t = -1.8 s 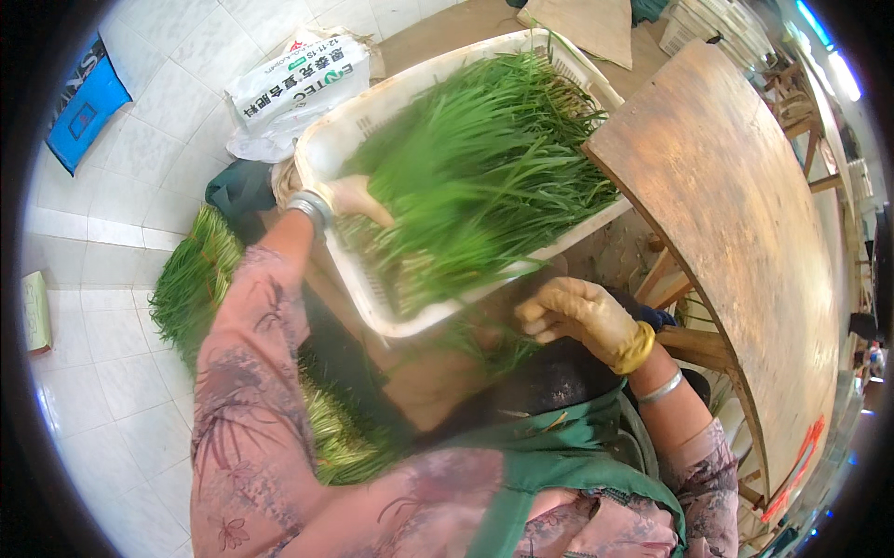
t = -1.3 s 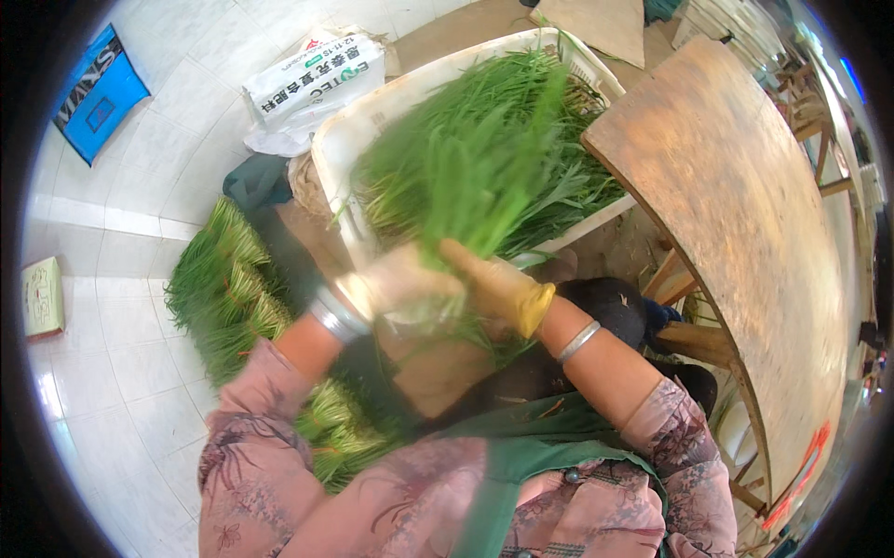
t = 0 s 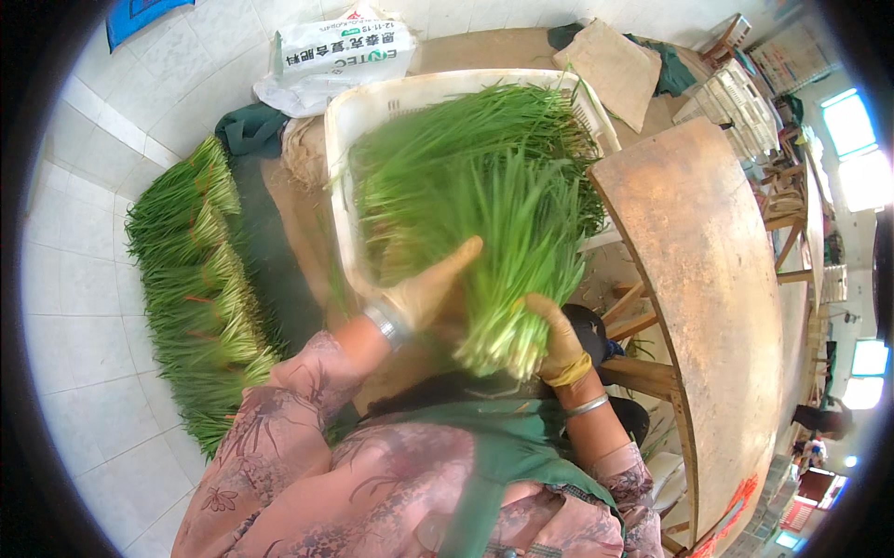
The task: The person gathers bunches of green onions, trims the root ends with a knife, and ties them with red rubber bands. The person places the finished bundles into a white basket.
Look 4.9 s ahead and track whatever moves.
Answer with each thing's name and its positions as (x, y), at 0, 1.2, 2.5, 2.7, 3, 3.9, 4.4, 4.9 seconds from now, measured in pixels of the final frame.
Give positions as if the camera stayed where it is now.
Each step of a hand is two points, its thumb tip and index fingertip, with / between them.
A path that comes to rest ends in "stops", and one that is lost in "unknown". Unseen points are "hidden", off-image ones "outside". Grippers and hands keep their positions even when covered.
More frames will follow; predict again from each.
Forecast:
large bunch of green onions: (514, 258) (677, 427) (793, 495) (793, 481) (780, 485) (747, 443) (733, 391) (735, 376)
left hand: (468, 242)/(495, 256) (658, 433)/(657, 419) unknown
right hand: (528, 305)/(506, 298) (604, 476)/(610, 439) unknown

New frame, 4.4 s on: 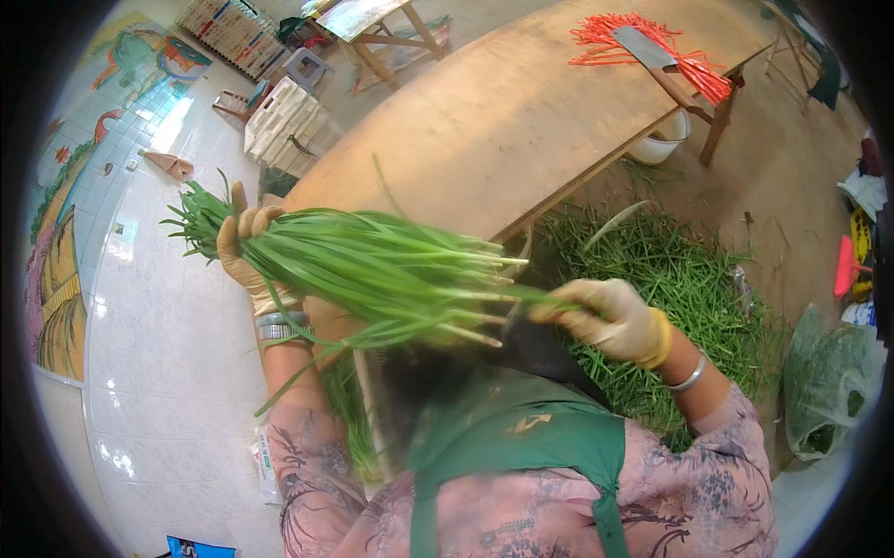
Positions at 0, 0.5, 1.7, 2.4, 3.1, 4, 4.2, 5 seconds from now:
large bunch of green onions: (356, 265) (347, 266) (363, 323) (361, 357) (360, 401) (363, 433) (363, 418) (404, 270)
left hand: (231, 220)/(240, 181) (229, 231)/(237, 195) (218, 332)/(201, 289) (227, 413)/(196, 387) (216, 446)/(181, 449) (209, 481)/(190, 503) (203, 459)/(177, 467) (294, 213)/(305, 209)
right hand: (565, 301)/(549, 305) (461, 307)/(426, 290) (617, 297)/(627, 298) (470, 324)/(462, 318) (504, 352)/(493, 327) (495, 379)/(498, 366) (583, 343)/(593, 335) (502, 315)/(474, 331)

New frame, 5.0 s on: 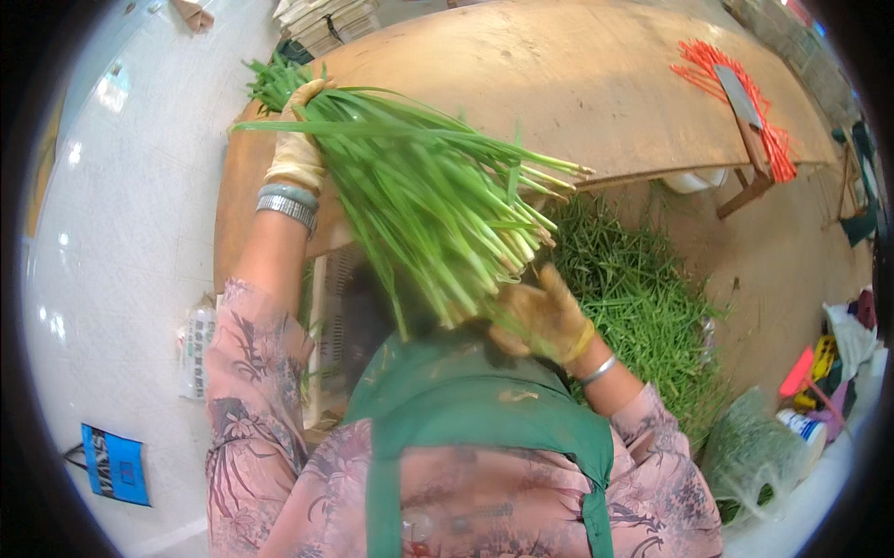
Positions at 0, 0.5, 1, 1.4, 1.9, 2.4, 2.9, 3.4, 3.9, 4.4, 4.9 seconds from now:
large bunch of green onions: (412, 188) (432, 172) (446, 156) (457, 157) (471, 141) (474, 118) (480, 152) (460, 142) (467, 149) (464, 140) (466, 139)
left hand: (312, 82)/(326, 83) (336, 111)/(357, 109) (342, 97)/(356, 115) (360, 102)/(359, 117) (366, 108)/(376, 114) (368, 88)/(375, 95) (357, 98)/(361, 110) (354, 97)/(350, 116) (348, 117)/(356, 111) (353, 95)/(349, 112) (357, 94)/(355, 110)
right hand: (511, 279)/(471, 284) (602, 316)/(589, 299) (500, 198)/(487, 144) (578, 222)/(582, 202) (561, 227)/(508, 187) (593, 205)/(571, 191) (623, 299)/(618, 275) (500, 233)/(475, 217) (567, 322)/(553, 292) (505, 241)/(499, 237) (491, 321)/(494, 275)

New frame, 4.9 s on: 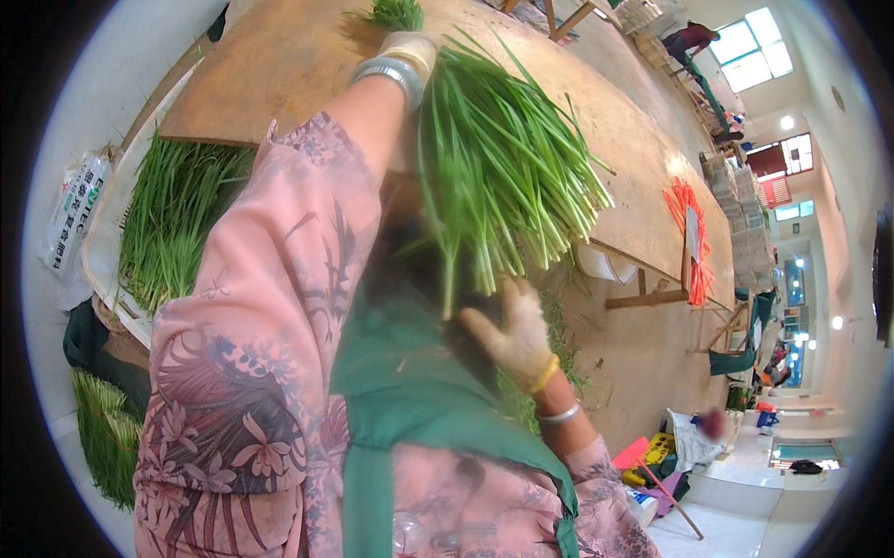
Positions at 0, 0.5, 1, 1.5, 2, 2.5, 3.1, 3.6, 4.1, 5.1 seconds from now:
large bunch of green onions: (496, 146) (483, 148) (481, 150) (454, 137) (452, 137) (452, 142) (450, 144) (447, 160) (451, 158) (381, 109)
left hand: (448, 43)/(422, 52) (444, 38)/(417, 50) (442, 38)/(410, 49) (422, 39)/(413, 54) (425, 36)/(426, 54) (421, 50)/(435, 64) (418, 51)/(434, 65) (421, 56)/(434, 70) (429, 54)/(438, 77) (377, 57)/(387, 35)
right hand: (469, 315)/(480, 275) (490, 256)/(481, 255) (559, 331)/(558, 315) (516, 239)/(516, 233) (552, 285)/(556, 266) (520, 217)/(538, 226) (509, 215)/(511, 229) (555, 347)/(560, 350) (536, 241)/(528, 220) (479, 381)/(481, 383)

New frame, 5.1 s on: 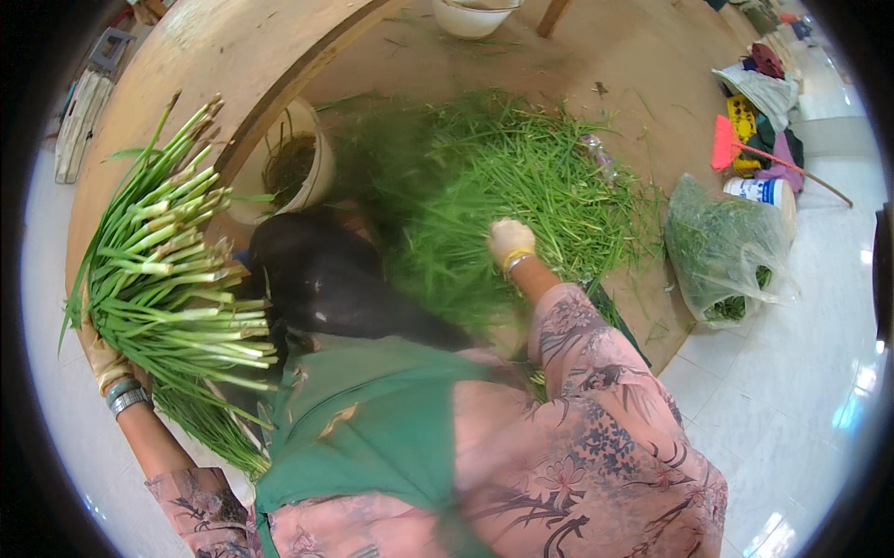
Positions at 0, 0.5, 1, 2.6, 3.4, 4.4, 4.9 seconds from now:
large bunch of green onions: (147, 279) (144, 273) (141, 276) (172, 279) (145, 382) (158, 408) (166, 417)
small handful of green onions: hidden hidden (550, 222) (264, 1) stops
right hand: (493, 238)/(499, 235) (510, 232)/(513, 228) (552, 253)/(559, 254) (170, 227)/(175, 231) (339, 307)/(344, 297) (184, 301)/(185, 304) (217, 338)/(177, 313)

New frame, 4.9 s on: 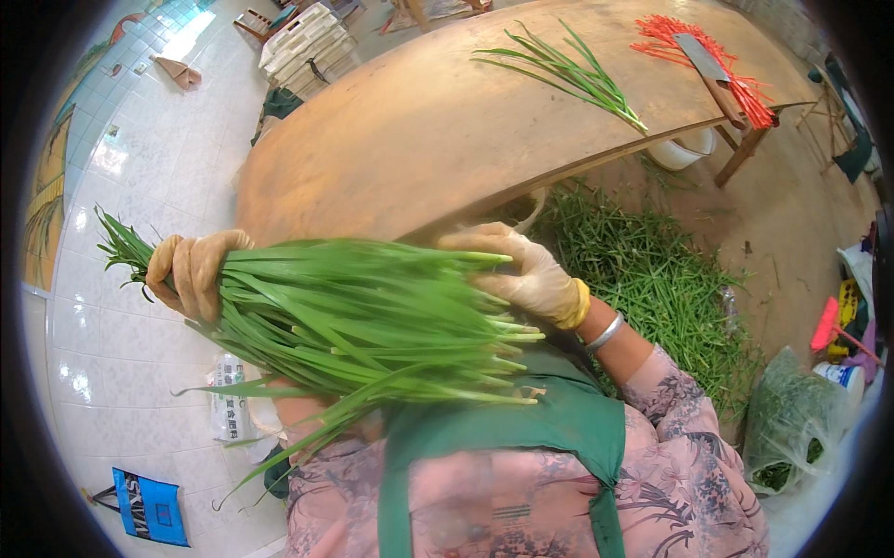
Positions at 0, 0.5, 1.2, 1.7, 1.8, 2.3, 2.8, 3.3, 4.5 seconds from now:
large bunch of green onions: (342, 310) (347, 291) (377, 234) (363, 252) (361, 251) (358, 260) (359, 263) (360, 262) (367, 251)
single green onion stalk: hidden hidden hidden (578, 244) (665, 172) (545, 101) stops
left hand: (162, 268)/(174, 275) (189, 240)/(201, 263) (245, 174)/(253, 176) (240, 185)/(250, 178) (237, 188)/(248, 181) (225, 203)/(232, 197) (226, 202)/(234, 196) (228, 192)/(238, 188) (252, 170)/(269, 168)
right hand: (476, 282)/(453, 246) (582, 254)/(575, 236) (509, 223)/(502, 226) (653, 243)/(649, 264) (693, 195)/(679, 216) (480, 265)/(478, 243) (562, 316)/(555, 311) (457, 243)/(452, 242) (581, 214)/(576, 232)

